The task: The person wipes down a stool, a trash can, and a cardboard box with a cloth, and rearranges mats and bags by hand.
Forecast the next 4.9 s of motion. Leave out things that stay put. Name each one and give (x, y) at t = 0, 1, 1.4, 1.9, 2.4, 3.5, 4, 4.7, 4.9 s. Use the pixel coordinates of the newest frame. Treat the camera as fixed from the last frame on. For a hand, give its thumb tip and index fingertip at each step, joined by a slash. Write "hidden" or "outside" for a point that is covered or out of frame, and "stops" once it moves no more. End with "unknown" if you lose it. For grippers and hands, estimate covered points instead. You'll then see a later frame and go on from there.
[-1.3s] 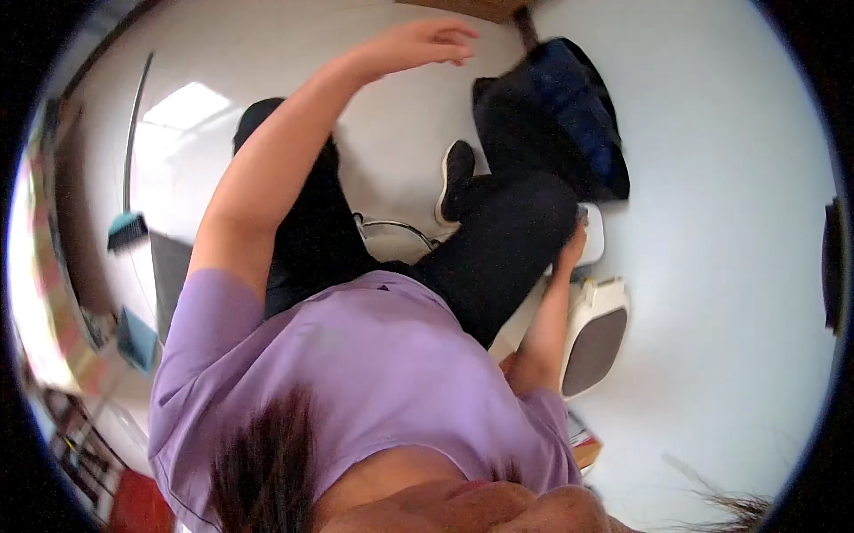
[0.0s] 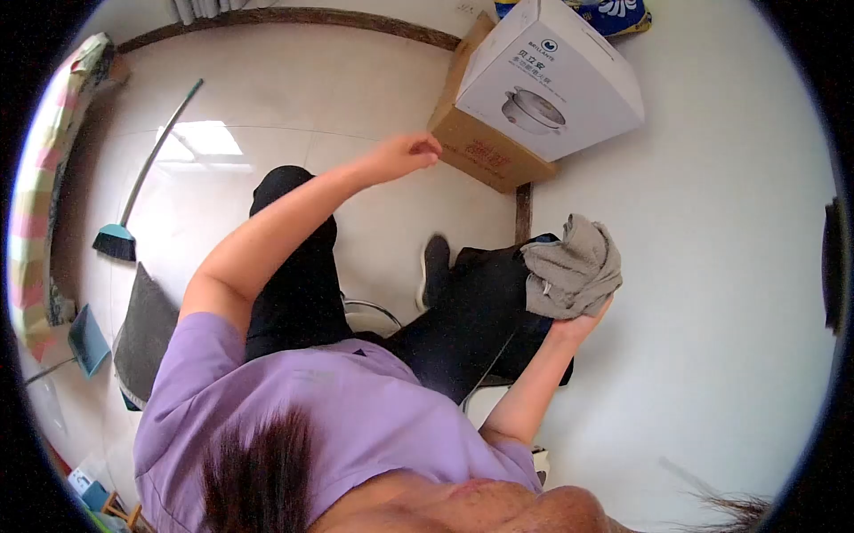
gray cleaning cloth: (572, 268) (583, 276) (607, 207) (523, 93) (527, 56) (592, 272) (544, 311) (479, 149) (513, 203)
white cardboard appliance box: (547, 83) (547, 83) (533, 137) (532, 110) (525, 97) (563, 136) (548, 169) stops
left hand: (438, 159)/(442, 153) (414, 163)/(425, 135) (471, 161)/(480, 112) (470, 145)/(486, 103) (480, 138)/(504, 99) (501, 114)/(522, 91) (596, 141)/(596, 130) (599, 134)/(592, 124) (596, 130)/(590, 121)
right hand: (612, 279)/(602, 254) (620, 298)/(620, 275) (623, 201)/(637, 200) (519, 108)/(537, 91) (534, 62)/(551, 52) (605, 265)/(615, 262) (576, 316)/(574, 310) (487, 158)/(509, 161) (532, 212)/(542, 220)

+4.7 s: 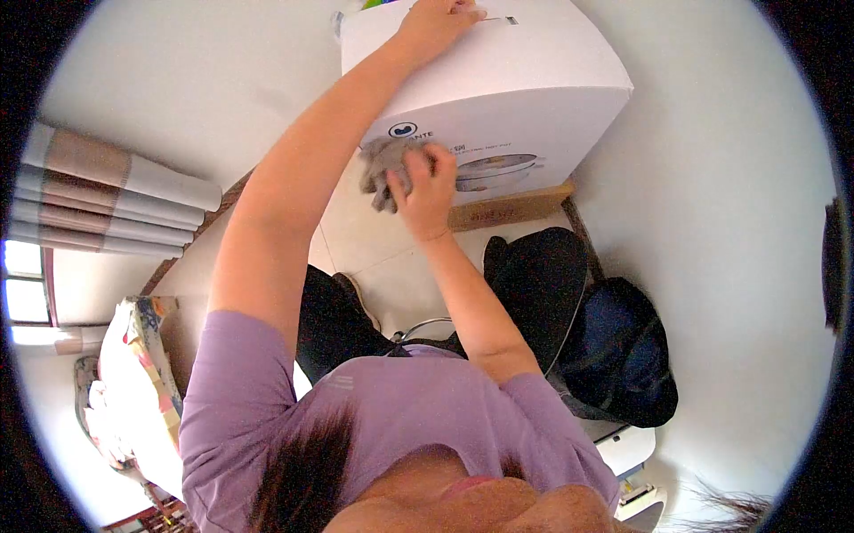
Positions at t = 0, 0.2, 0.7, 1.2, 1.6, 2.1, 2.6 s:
gray cleaning cloth: (391, 169) (494, 170) (540, 191) (497, 163) (551, 208) (460, 205) (375, 212)
white cardboard appliance box: (483, 96) (474, 98) (390, 114) (358, 148) (368, 127) (325, 133) (249, 193)
left hand: (478, 13)/(461, 14) (462, 16)/(448, 16) (252, 121)/(241, 125) (236, 200)/(233, 201) (222, 192)/(224, 194) (162, 161)/(166, 157) (137, 193)/(142, 197)
right hand: (409, 167)/(431, 146) (520, 160)/(542, 156) (574, 167)/(576, 159) (519, 134)/(541, 92) (541, 152)/(546, 140) (474, 140)/(463, 134) (370, 175)/(373, 169)

